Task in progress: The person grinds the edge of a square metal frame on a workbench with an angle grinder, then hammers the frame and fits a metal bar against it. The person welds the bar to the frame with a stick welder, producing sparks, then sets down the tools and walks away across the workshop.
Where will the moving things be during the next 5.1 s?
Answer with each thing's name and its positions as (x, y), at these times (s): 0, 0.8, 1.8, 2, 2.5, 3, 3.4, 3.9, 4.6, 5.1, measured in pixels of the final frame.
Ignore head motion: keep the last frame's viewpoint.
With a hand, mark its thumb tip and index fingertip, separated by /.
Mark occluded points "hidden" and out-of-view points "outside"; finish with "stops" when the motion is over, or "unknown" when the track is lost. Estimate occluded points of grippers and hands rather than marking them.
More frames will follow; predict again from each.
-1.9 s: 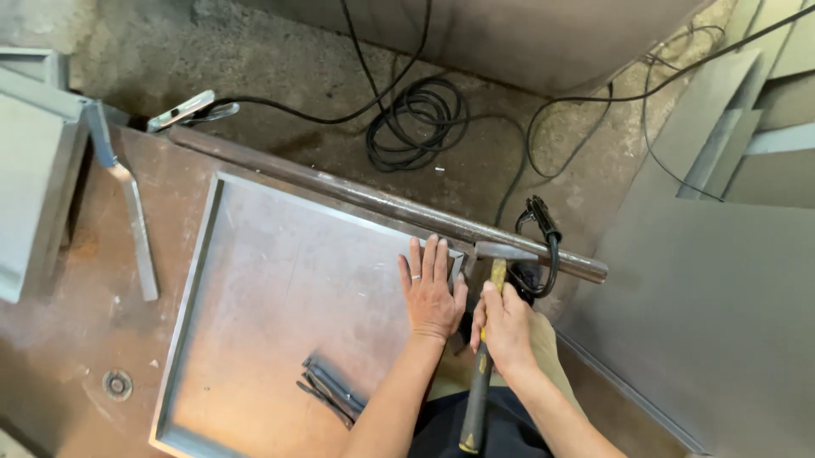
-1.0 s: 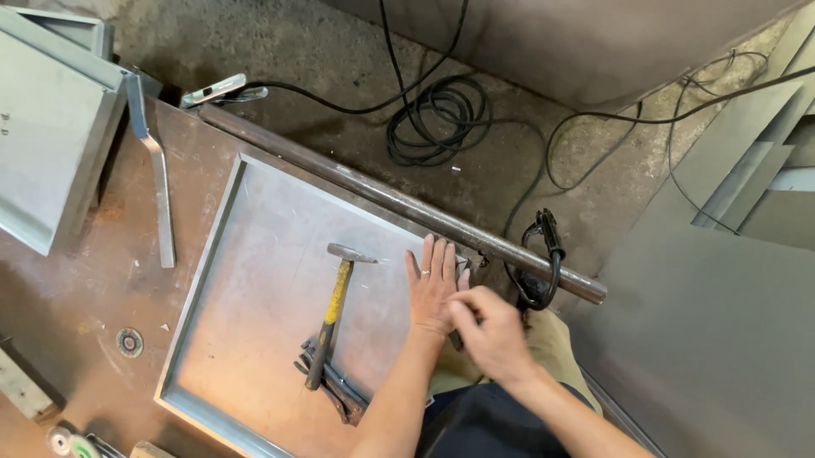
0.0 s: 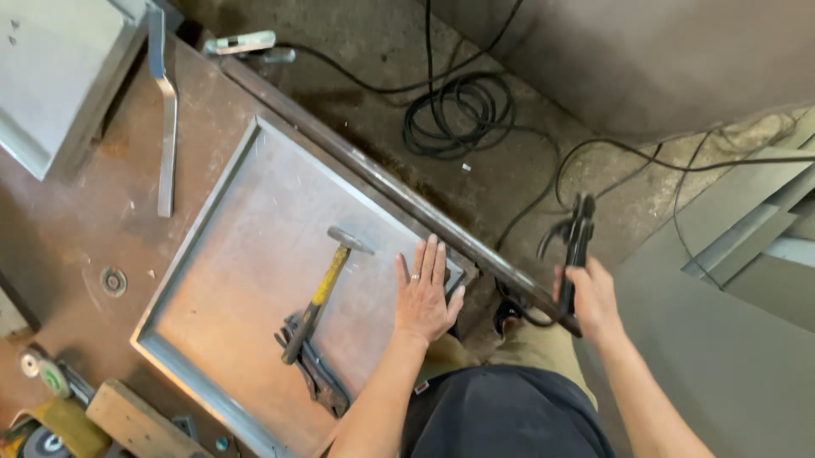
black electrode holder: (576, 249) (503, 310) (498, 309) (497, 307) (498, 311) (496, 308) (514, 312) (494, 305) (493, 299) (571, 284)
left hand: (461, 288)/(438, 245) (449, 281)/(447, 255) (448, 288)/(448, 255) stops
right hand: (566, 270)/(559, 271) (504, 334)/(515, 330) (508, 332)/(521, 322) (507, 332)/(521, 322) (507, 331)/(522, 324) (504, 331)/(515, 320) (515, 336)/(523, 318) (502, 327)/(513, 308) (499, 322)/(507, 308) (560, 297)/(566, 304)

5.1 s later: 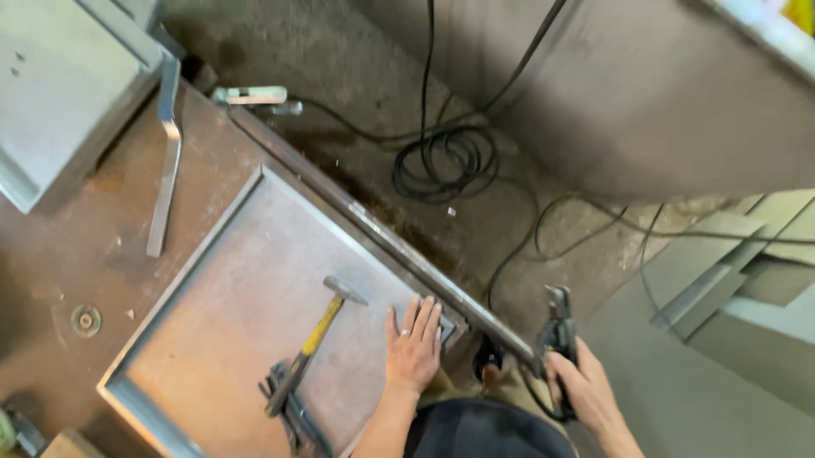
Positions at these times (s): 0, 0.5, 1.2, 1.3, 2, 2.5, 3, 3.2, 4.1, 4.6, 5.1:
black electrode holder: (560, 341) (615, 302) (572, 308) (580, 307) (582, 306) (573, 304) (630, 287) (682, 269) (667, 350) (666, 355) (658, 344)
yellow welding rod packet: hidden outside outside outside (683, 36) outside outside stops
thin welding rod: hidden hidden hidden hidden (701, 64) (701, 64) (710, 15) outside (583, 328) (611, 344) (586, 363)
left hand: (436, 335)/(437, 304) (431, 320)/(431, 292) (671, 123)/(674, 105) (734, 60)/(735, 47) (673, 55)/(632, 45) (654, 34)/(640, 17) (695, 22)/(672, 24) (725, 22)/outside (625, 327)/(597, 296) (645, 345)/(624, 318) (620, 343)/(606, 321)
right hand: (550, 353)/(556, 360) (585, 336)/(621, 322) (593, 329)/(585, 307) (601, 329)/(594, 307) (600, 329)/(595, 311) (589, 325)/(585, 302) (624, 322)/(635, 279) (682, 287)/(661, 255) (689, 326)/(645, 345) (688, 332)/(641, 350) (659, 371)/(661, 336)

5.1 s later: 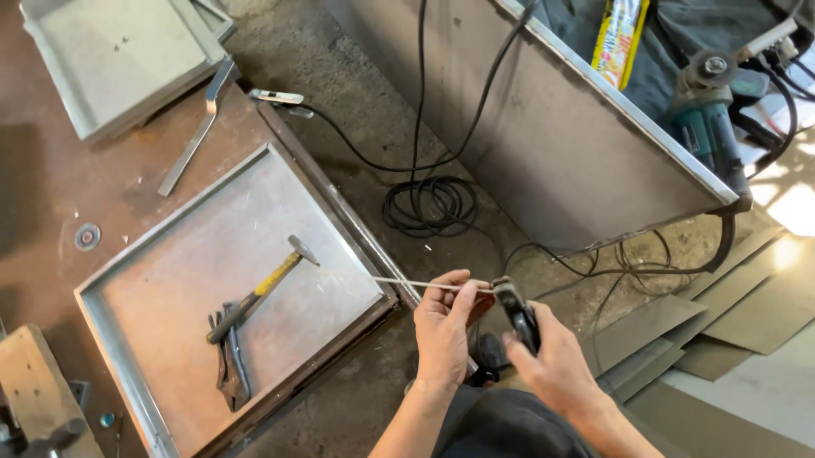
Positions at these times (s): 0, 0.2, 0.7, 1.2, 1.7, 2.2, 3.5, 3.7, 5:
black electrode holder: (517, 316) (516, 325) (548, 345) (545, 341) (563, 327) (551, 324) (565, 310) (547, 300) (567, 312)
thin welding rod: (433, 285) (430, 280) (425, 294) (426, 295) (459, 277) (478, 266) (488, 269) stops
left hand: (469, 284)/(466, 270) (471, 290)/(470, 280) (500, 324)/(498, 316) (504, 320)/(501, 308) (529, 297)/(535, 289) (502, 308)/(510, 311) (413, 418)/(410, 423) (413, 424)/(410, 430) (419, 429)/(415, 436)
right hand: (510, 336)/(523, 313) (505, 337)/(532, 296) (529, 343)/(564, 306) (527, 345)/(560, 302) (542, 345)/(565, 303) (532, 364)/(551, 307) (548, 310)/(548, 307) (546, 330)/(548, 298) (552, 320)/(552, 306)

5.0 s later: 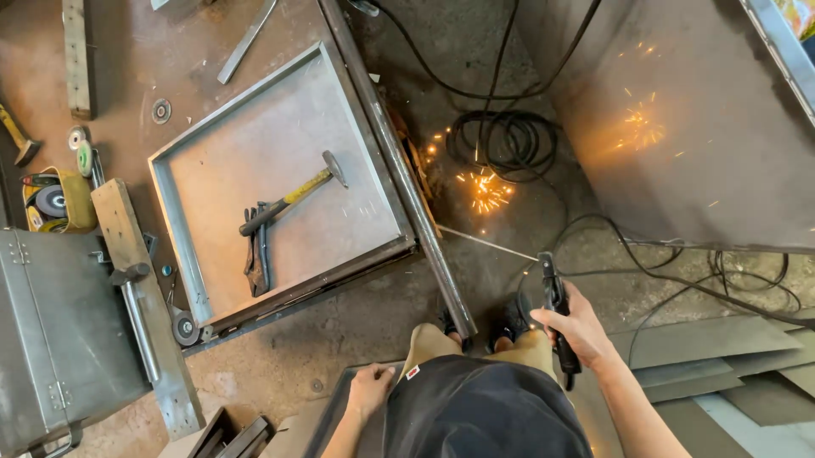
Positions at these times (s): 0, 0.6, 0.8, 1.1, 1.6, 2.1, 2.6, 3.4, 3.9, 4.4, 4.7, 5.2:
black electrode holder: (558, 312) (559, 317) (555, 315) (560, 314) (563, 318) (560, 325) (509, 404) (441, 456) outside outside outside outside
thin welding rod: (488, 243) (492, 251) (487, 248) (489, 248) (489, 248) (497, 256) (505, 289) (446, 343) (438, 352) (439, 351) (440, 354) (448, 369)
left hand: (392, 368)/(389, 372) (387, 368)/(385, 371) (385, 368)/(383, 371) (384, 368)/(381, 372) (385, 368)/(382, 371) (374, 327)/(372, 326) (383, 241)/(387, 215) (389, 234)/(397, 219) (386, 236)/(396, 222) stops
right hand: (536, 314)/(546, 301) (538, 318)/(549, 307) (535, 316)/(545, 306) (541, 315)/(549, 304) (542, 314)/(551, 305) (542, 322)/(545, 306) (470, 399)/(523, 385) outside/(465, 448) outside/(463, 452) outside/(465, 452) outside/(464, 455) outside

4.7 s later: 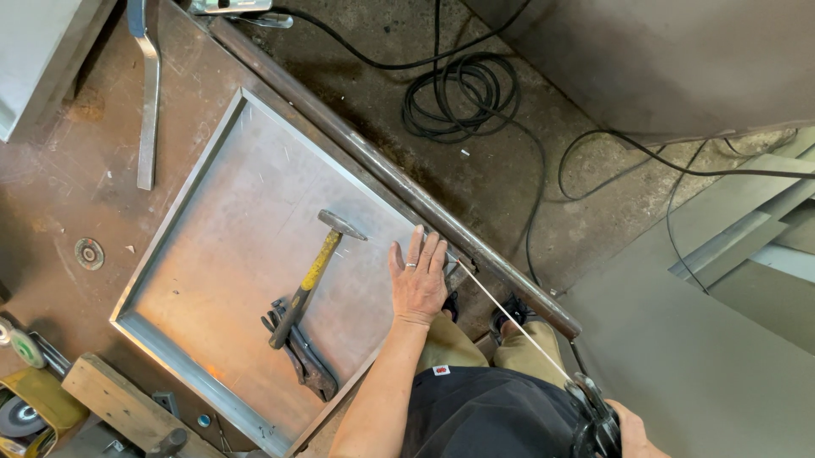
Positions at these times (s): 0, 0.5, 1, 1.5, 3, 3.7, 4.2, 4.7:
black electrode holder: (595, 416) (594, 420) (601, 419) (600, 416) (606, 410) (595, 416) (582, 419) (703, 362)
thin welding rod: (514, 322) (524, 327) (521, 324) (519, 323) (533, 311) (526, 315) (517, 315) hidden
left hand: (436, 263)/(443, 241) (439, 265)/(438, 234) (451, 262)/(444, 239) (455, 263)/(443, 240) (443, 259)/(444, 240) (441, 258)/(445, 236) (441, 257)/(447, 234) (448, 257)/(449, 229)
right hand: (595, 439)/(598, 399) outside/(606, 435) (606, 429)/(608, 402) (597, 442)/(601, 398) (599, 438)/(612, 399) (590, 443)/(607, 405) (555, 436)/(600, 404) unknown

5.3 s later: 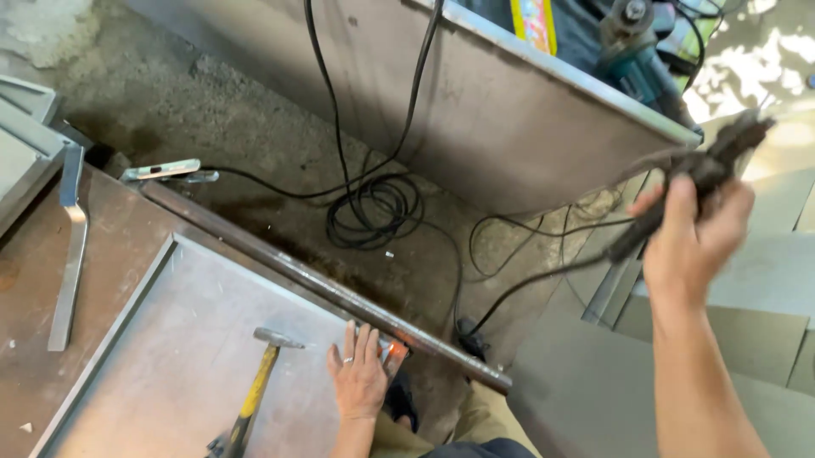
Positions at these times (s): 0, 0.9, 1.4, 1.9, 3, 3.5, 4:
yellow-handled hammer: (255, 394) (255, 394) (299, 414) (429, 409) (433, 399) (458, 366) (479, 352)
black electrode holder: (694, 178) (623, 144) (595, 131) stops
square metal tray frame: (210, 375) (210, 375) (210, 375) (210, 375) (210, 375) (225, 422) (224, 419)
left hand: (388, 353)/(373, 331) (395, 353)/(390, 326) (327, 414)/(316, 403) (400, 368)/(375, 324) (398, 375)/(368, 328) (373, 366)/(364, 372) (368, 370)/(363, 392)
right hand: (679, 180)/(694, 177) (602, 222)/(609, 217) (351, 409)/(362, 388) (440, 394)/(453, 390) (442, 389)/(457, 389) (453, 359)/(452, 328) (466, 352)/(457, 328)

